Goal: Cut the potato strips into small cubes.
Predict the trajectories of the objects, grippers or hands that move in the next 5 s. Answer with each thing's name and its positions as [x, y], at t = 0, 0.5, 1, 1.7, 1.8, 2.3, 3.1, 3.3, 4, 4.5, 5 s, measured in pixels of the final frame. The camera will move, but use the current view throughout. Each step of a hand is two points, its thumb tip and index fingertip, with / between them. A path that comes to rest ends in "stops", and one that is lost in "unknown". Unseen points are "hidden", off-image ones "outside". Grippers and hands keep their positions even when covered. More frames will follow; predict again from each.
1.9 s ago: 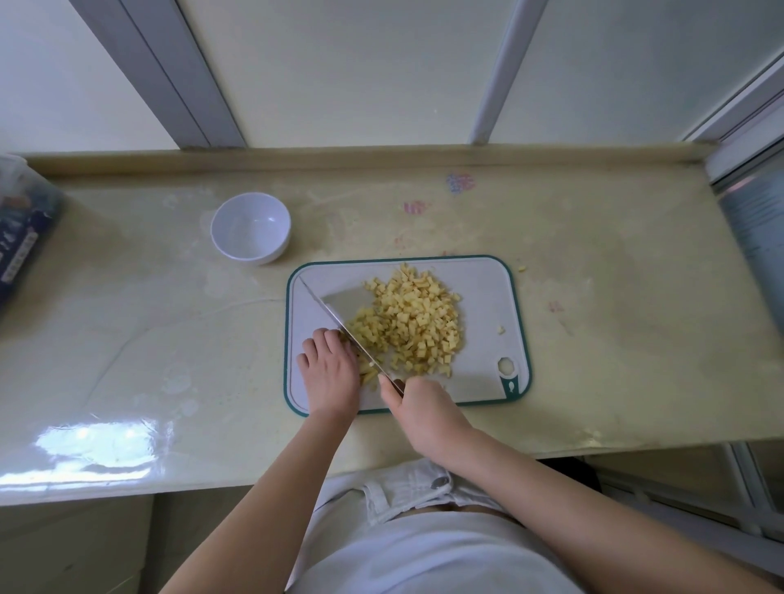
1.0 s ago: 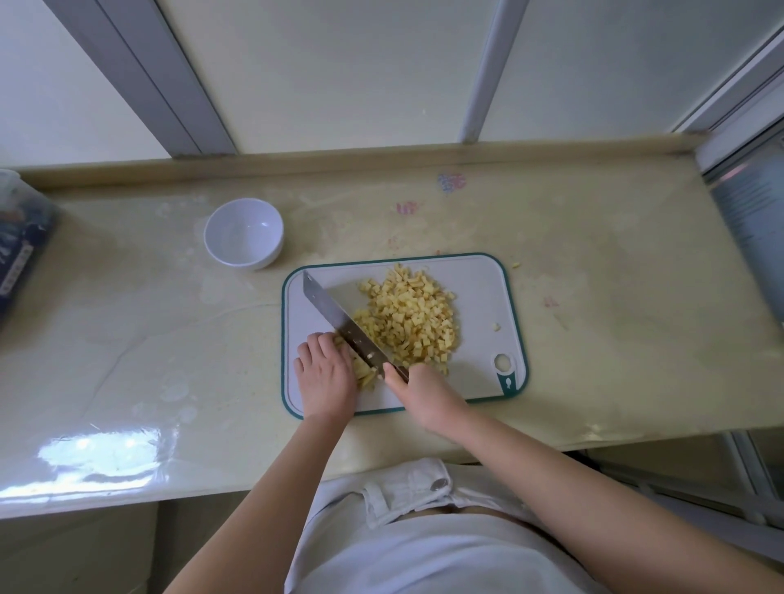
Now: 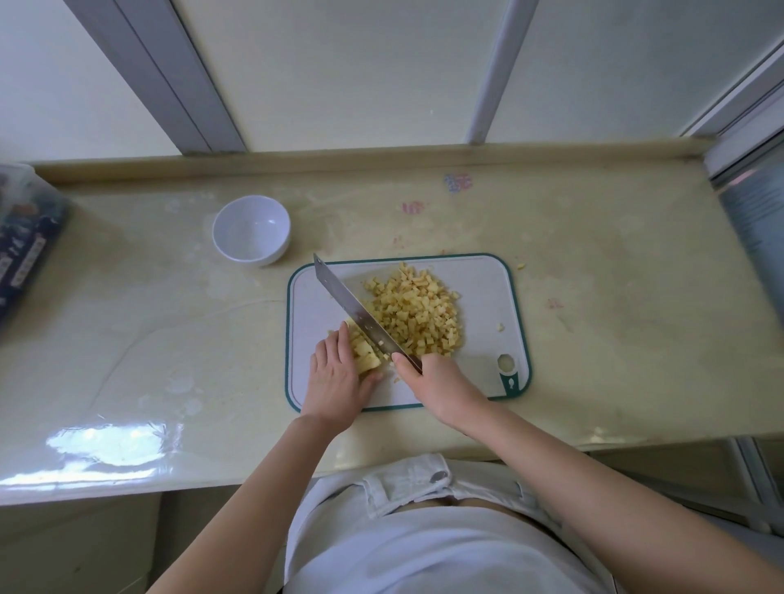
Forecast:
cleaver with brown wooden handle: [364, 318] [363, 324] [357, 329] [351, 329] [350, 328] [355, 321] [353, 314] [349, 322] [353, 331] stops
left hand: [382, 365]/[341, 328] [340, 339]/[340, 340] [337, 341]/[343, 346] [335, 354]/[343, 352] [336, 356]/[343, 352] [338, 351]/[343, 352] [360, 360]/[337, 336] [369, 371]/[334, 340] [329, 355]/[336, 354] [326, 365]/[337, 356] [328, 365]/[337, 358]
right hand: [393, 354]/[420, 388] [388, 363]/[416, 403] [384, 368]/[409, 410] [375, 365]/[398, 404] [374, 364]/[397, 402] [386, 360]/[407, 396] [382, 351]/[407, 389] [382, 360]/[408, 398] [388, 370]/[414, 410] [387, 369]/[413, 406] [379, 368]/[405, 403]

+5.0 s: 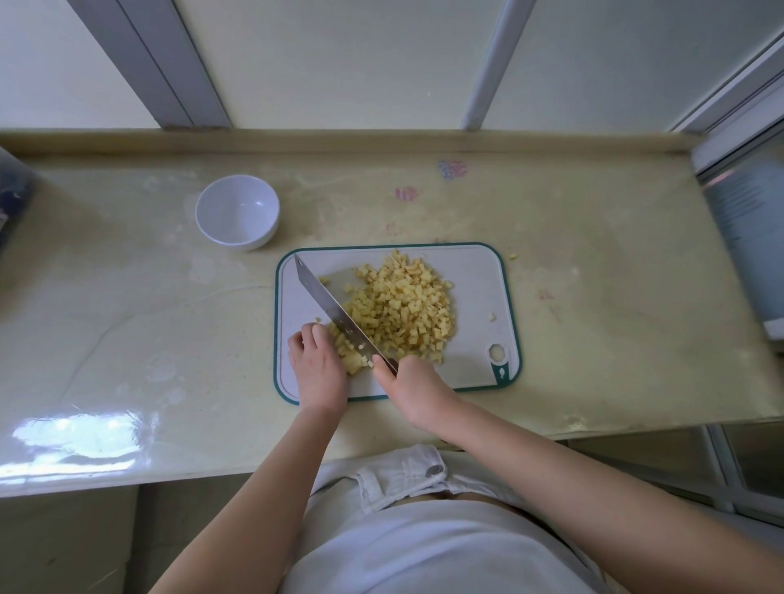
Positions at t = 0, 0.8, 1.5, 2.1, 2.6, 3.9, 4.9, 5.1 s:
left hand: [319, 353]/[328, 346] [328, 334]/[327, 342] [330, 337]/[328, 340] [331, 338]/[330, 342] [330, 330]/[326, 329] [327, 340]/[329, 341] [347, 346]/[330, 333] [358, 376]/[328, 334]
right hand: [372, 357]/[399, 392] [372, 353]/[399, 391] [374, 367]/[398, 405] [373, 363]/[396, 400] [373, 352]/[398, 389] [363, 370]/[391, 410] [371, 352]/[395, 389] [370, 352]/[398, 387]

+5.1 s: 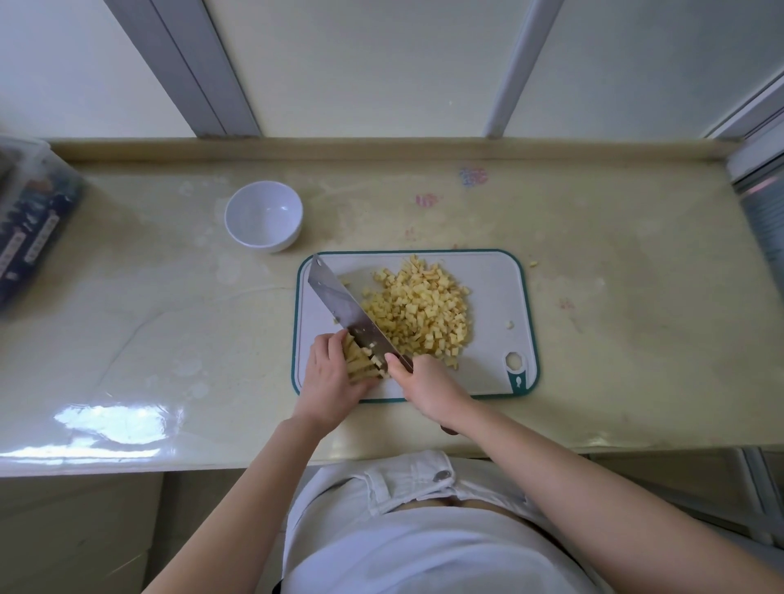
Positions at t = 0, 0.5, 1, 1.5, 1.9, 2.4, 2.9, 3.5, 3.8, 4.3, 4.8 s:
cleaver with brown wooden handle: [354, 317] [355, 308] [358, 300] [358, 321] [358, 326] [350, 323] [351, 320] [356, 314] [360, 309] [374, 303] [369, 316]
bunch of yellow potato strips: [359, 360] [362, 341] [361, 341] [361, 345] [364, 349] [364, 351] [364, 351] [363, 347] [365, 348] [358, 348] [365, 345]
left hand: [373, 378]/[345, 335] [371, 351]/[347, 320] [367, 347]/[342, 319] [343, 333]/[345, 335] [344, 334]/[346, 336] [345, 342]/[348, 340] [344, 341]/[348, 341] [346, 338]/[348, 340] [356, 339]/[350, 335] [363, 361]/[348, 345] [368, 355]/[357, 356]
right hand: [385, 354]/[411, 390] [385, 341]/[406, 379] [383, 340]/[409, 376] [390, 361]/[415, 396] [389, 365]/[414, 402] [377, 361]/[401, 397] [377, 357]/[400, 393] [384, 351]/[406, 386] [389, 347]/[409, 382] [401, 341]/[422, 375] [398, 358]/[426, 392]

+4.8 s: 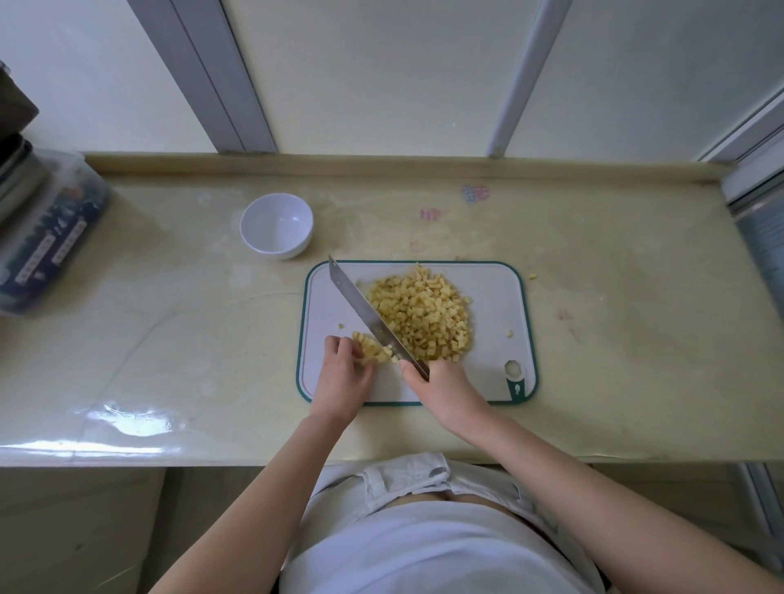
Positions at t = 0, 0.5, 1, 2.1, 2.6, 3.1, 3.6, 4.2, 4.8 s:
cleaver with brown wooden handle: [372, 318] [369, 324] [367, 324] [361, 329] [374, 323] [379, 306] [367, 327] [363, 333] [372, 319]
left hand: [371, 359]/[360, 359] [359, 343]/[358, 339] [361, 343]/[360, 344] [357, 350]/[362, 351] [358, 345]/[358, 347] [373, 373]/[358, 352] [366, 359]/[363, 363] stops
right hand: [399, 360]/[426, 394] [396, 362]/[414, 396] [395, 363]/[419, 395] [387, 366]/[413, 397] [404, 353]/[424, 382] [404, 343]/[428, 371] [397, 364]/[423, 393] [394, 369]/[418, 400] [400, 351]/[423, 383]

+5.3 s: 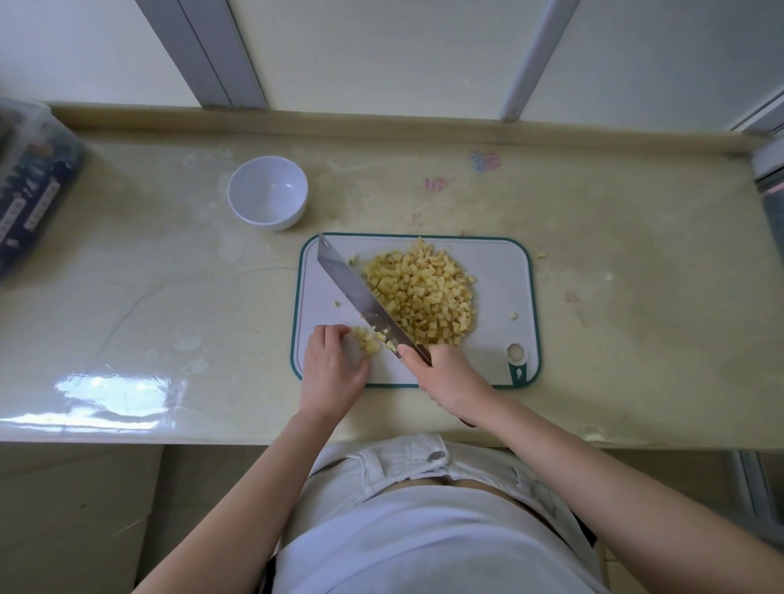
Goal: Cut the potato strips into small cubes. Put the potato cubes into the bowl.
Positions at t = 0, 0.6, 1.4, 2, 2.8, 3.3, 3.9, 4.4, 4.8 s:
cleaver with brown wooden handle: [368, 305] [367, 309] [361, 313] [360, 306] [359, 305] [370, 293] [357, 306] [407, 266] [430, 275]
left hand: [360, 359]/[346, 335] [365, 348]/[356, 341] [365, 347]/[360, 341] [356, 349]/[355, 348] [360, 351]/[356, 348] [364, 350]/[361, 351] [365, 350]/[364, 350] [389, 323]/[390, 291] [419, 322]/[410, 277]
right hand: [400, 346]/[427, 374] [396, 354]/[414, 384] [390, 356]/[410, 391] [389, 350]/[411, 381] [388, 345]/[408, 383] [395, 340]/[412, 375] [386, 345]/[408, 381] [422, 309]/[427, 349] [447, 307]/[450, 344]

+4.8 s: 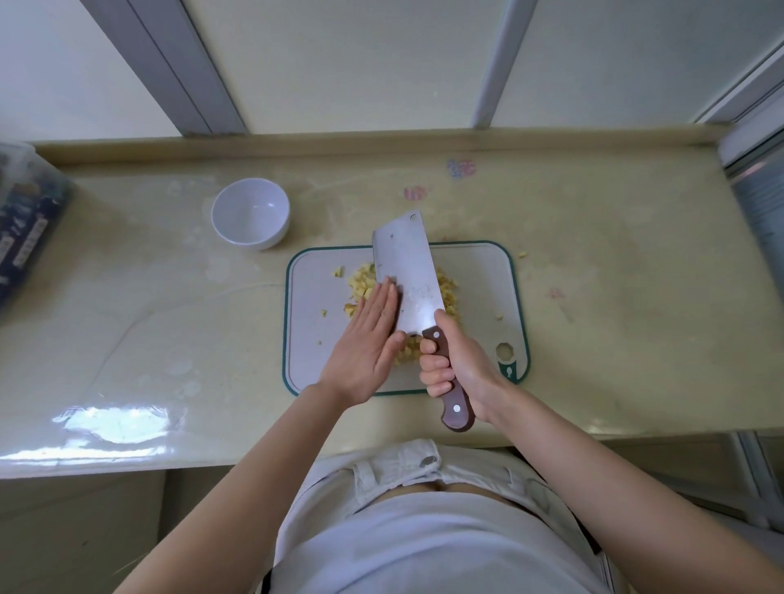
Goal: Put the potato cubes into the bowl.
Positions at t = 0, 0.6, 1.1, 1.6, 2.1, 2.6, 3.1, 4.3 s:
cleaver with brown wooden handle: [410, 282] [401, 284] [408, 307] [400, 325] [442, 334] [453, 328] [436, 304] [426, 298]
left hand: [403, 328]/[392, 285] [336, 295]/[348, 265] [350, 284]/[360, 268] [451, 351]/[454, 306] [413, 325]/[400, 276] [379, 283]/[393, 303] [358, 267]/[378, 286] [350, 267]/[369, 285]
right hand: [430, 311]/[435, 348] [446, 328]/[464, 373] [437, 364]/[483, 364] [446, 384]/[483, 377] [477, 392]/[518, 389] [487, 383]/[511, 386] [533, 283]/[528, 282] [440, 341]/[453, 322]

